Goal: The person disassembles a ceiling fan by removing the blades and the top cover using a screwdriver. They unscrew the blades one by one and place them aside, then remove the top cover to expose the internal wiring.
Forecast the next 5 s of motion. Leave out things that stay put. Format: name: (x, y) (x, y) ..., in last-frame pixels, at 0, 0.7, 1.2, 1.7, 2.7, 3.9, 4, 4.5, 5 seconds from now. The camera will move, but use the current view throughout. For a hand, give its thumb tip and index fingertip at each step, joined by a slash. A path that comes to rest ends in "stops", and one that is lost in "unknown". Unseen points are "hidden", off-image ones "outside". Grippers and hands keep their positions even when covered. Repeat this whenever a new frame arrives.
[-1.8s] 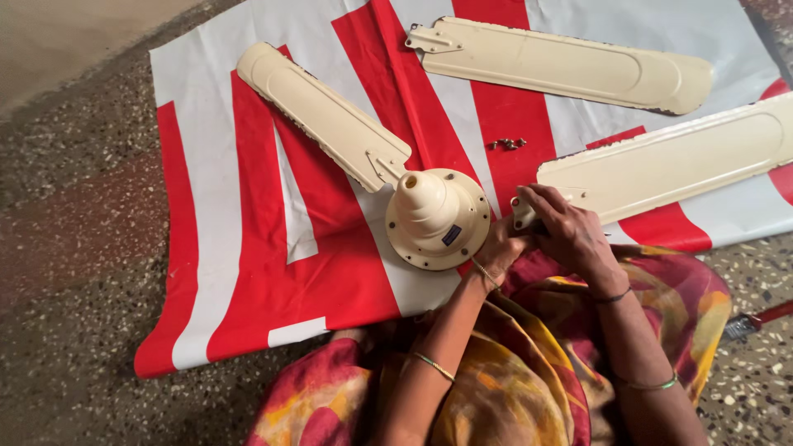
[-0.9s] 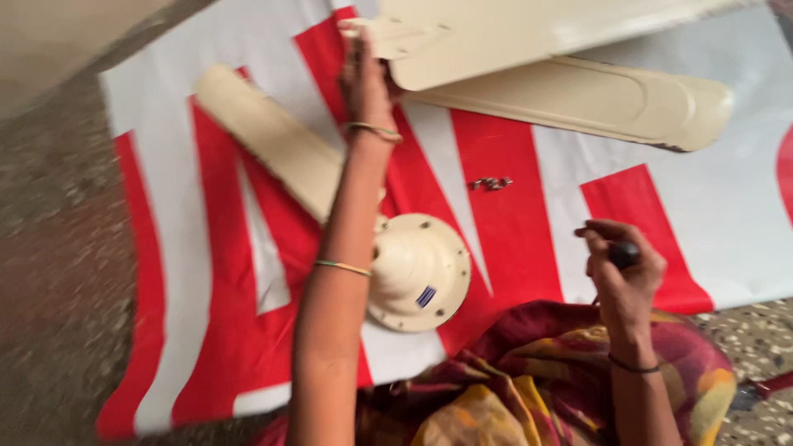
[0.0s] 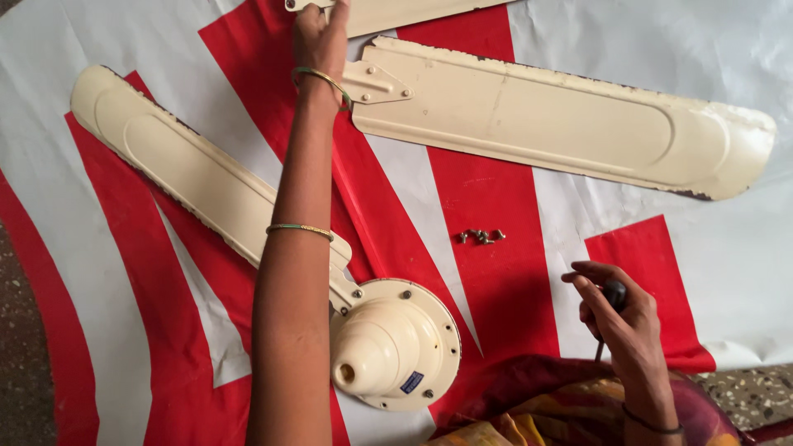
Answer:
detached cream fan blade: (415, 10) outside stops
cream fan motor with one attached blade: (393, 346) (393, 346) (393, 346) (421, 366) (422, 353) (432, 343) (432, 341) (436, 340) (447, 335)
black-handled screwdriver: (610, 307) (612, 326) (557, 348) (504, 356) (510, 352) (522, 338) (523, 338) (532, 336) (534, 306)
left hand: (341, 1)/(328, 33) (370, 260)/(376, 218) (327, 304)/(309, 276) (360, 306)/(364, 300) (371, 325)/(376, 313) (383, 322)/(386, 313) (383, 320)/(384, 309) (386, 324)/(387, 311) (417, 344)/(421, 337)
right hand: (578, 278)/(573, 269) (577, 298)/(575, 283) (532, 349)/(536, 328) (475, 353)/(484, 332) (481, 352)/(493, 326) (496, 349)/(504, 320) (496, 349)/(508, 324) (502, 348)/(509, 311) (504, 313)/(507, 280)

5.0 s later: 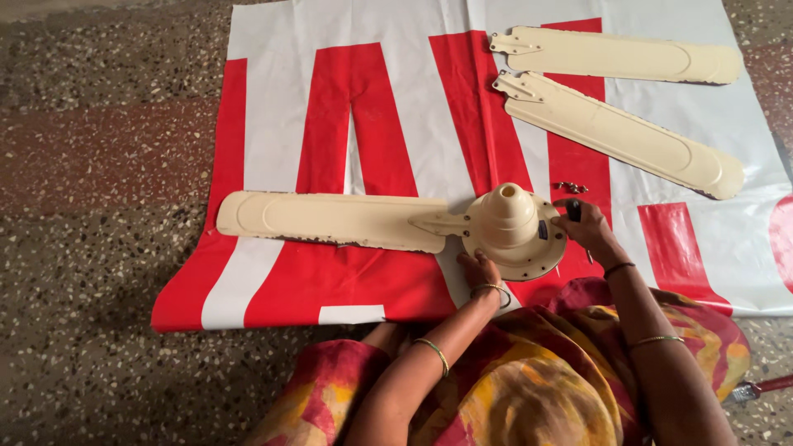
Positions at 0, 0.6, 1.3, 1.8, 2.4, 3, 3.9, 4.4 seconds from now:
black-handled screwdriver: (575, 217) (620, 202) (529, 170) (727, 182) (581, 173) (463, 189) (464, 192) (465, 196)
left hand: (480, 245)/(475, 252) (456, 202)/(453, 208) (469, 224)/(464, 204) (470, 224)/(467, 203) (477, 225)/(471, 204) (472, 211)/(473, 204) stops
right hand: (555, 219)/(557, 203) (600, 175)/(596, 177) (519, 147)/(515, 150) (772, 135)/(735, 150) (568, 149)/(573, 158) (458, 199)/(460, 186) (461, 199)/(464, 187) (456, 202)/(466, 178)

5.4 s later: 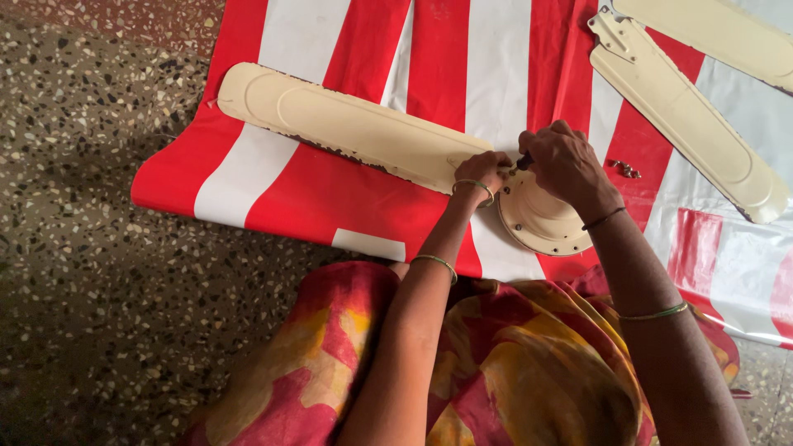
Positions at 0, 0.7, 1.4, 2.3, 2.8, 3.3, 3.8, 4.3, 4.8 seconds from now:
black-handled screwdriver: (523, 164) (523, 163) (523, 165) (539, 157) (533, 157) (548, 156) (539, 156) (547, 156) (539, 154)
left hand: (506, 174)/(508, 164) (506, 175)/(508, 162) (528, 171)/(524, 161) (527, 173)/(525, 161) (534, 169)/(534, 155) (534, 170)/(538, 154) (536, 168)/(543, 149) stops
right hand: (532, 166)/(527, 150) (535, 165)/(527, 156) (535, 164)/(506, 152) (539, 160)/(559, 155) (548, 165)/(539, 153) (540, 162)/(561, 159) (546, 167)/(547, 148) (541, 164)/(562, 160) (549, 160)/(549, 144)

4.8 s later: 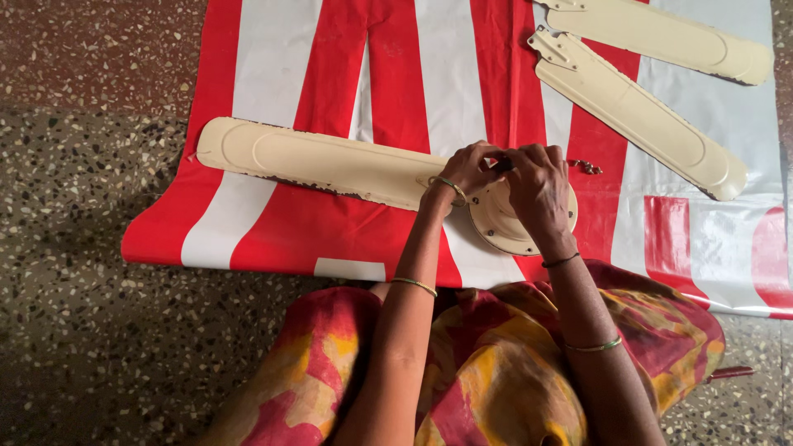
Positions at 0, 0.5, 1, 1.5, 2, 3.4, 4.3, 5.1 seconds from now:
left hand: (506, 175)/(503, 156) (508, 179)/(502, 161) (499, 164)/(483, 152) (503, 169)/(501, 153) (505, 166)/(492, 157) (506, 171)/(503, 153) stops

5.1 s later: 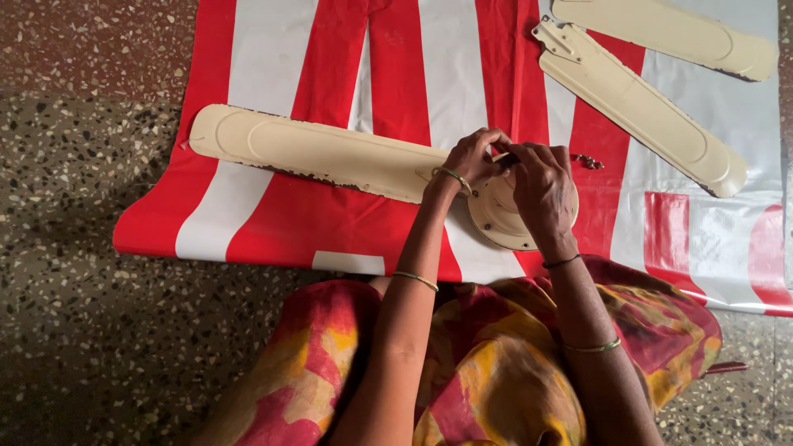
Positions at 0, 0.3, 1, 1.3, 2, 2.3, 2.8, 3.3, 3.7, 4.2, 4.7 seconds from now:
right hand: (517, 162)/(512, 147) (517, 163)/(506, 148) (515, 163)/(504, 148) (513, 168)/(517, 147) (510, 168)/(513, 149) (511, 165)/(507, 147) (513, 166)/(510, 148) (511, 168)/(512, 147) (512, 165)/(506, 149) (514, 164)/(504, 145) (561, 178)/(561, 154)

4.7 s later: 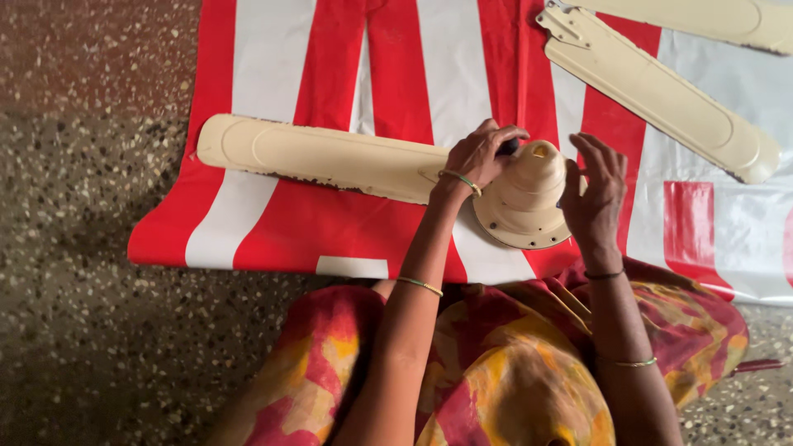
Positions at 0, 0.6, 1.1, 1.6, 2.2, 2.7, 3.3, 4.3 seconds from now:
cream fan motor with one attached blade: (528, 195) (533, 202) (534, 207) (529, 210) (527, 209) stops
black-handled screwdriver: (507, 147) (509, 155) (495, 152) (499, 152) (501, 149) (499, 154) stops
left hand: (514, 155)/(523, 132) (514, 160)/(525, 137) (508, 148)/(501, 134) (504, 156)/(502, 141) (510, 151)/(516, 129) (507, 156)/(511, 141) (495, 155)/(492, 142) (504, 162)/(492, 150)
right hand: (575, 165)/(573, 140) (582, 208)/(581, 196) (583, 207)/(577, 195) (575, 211)/(571, 197) (571, 212)/(568, 197) stops

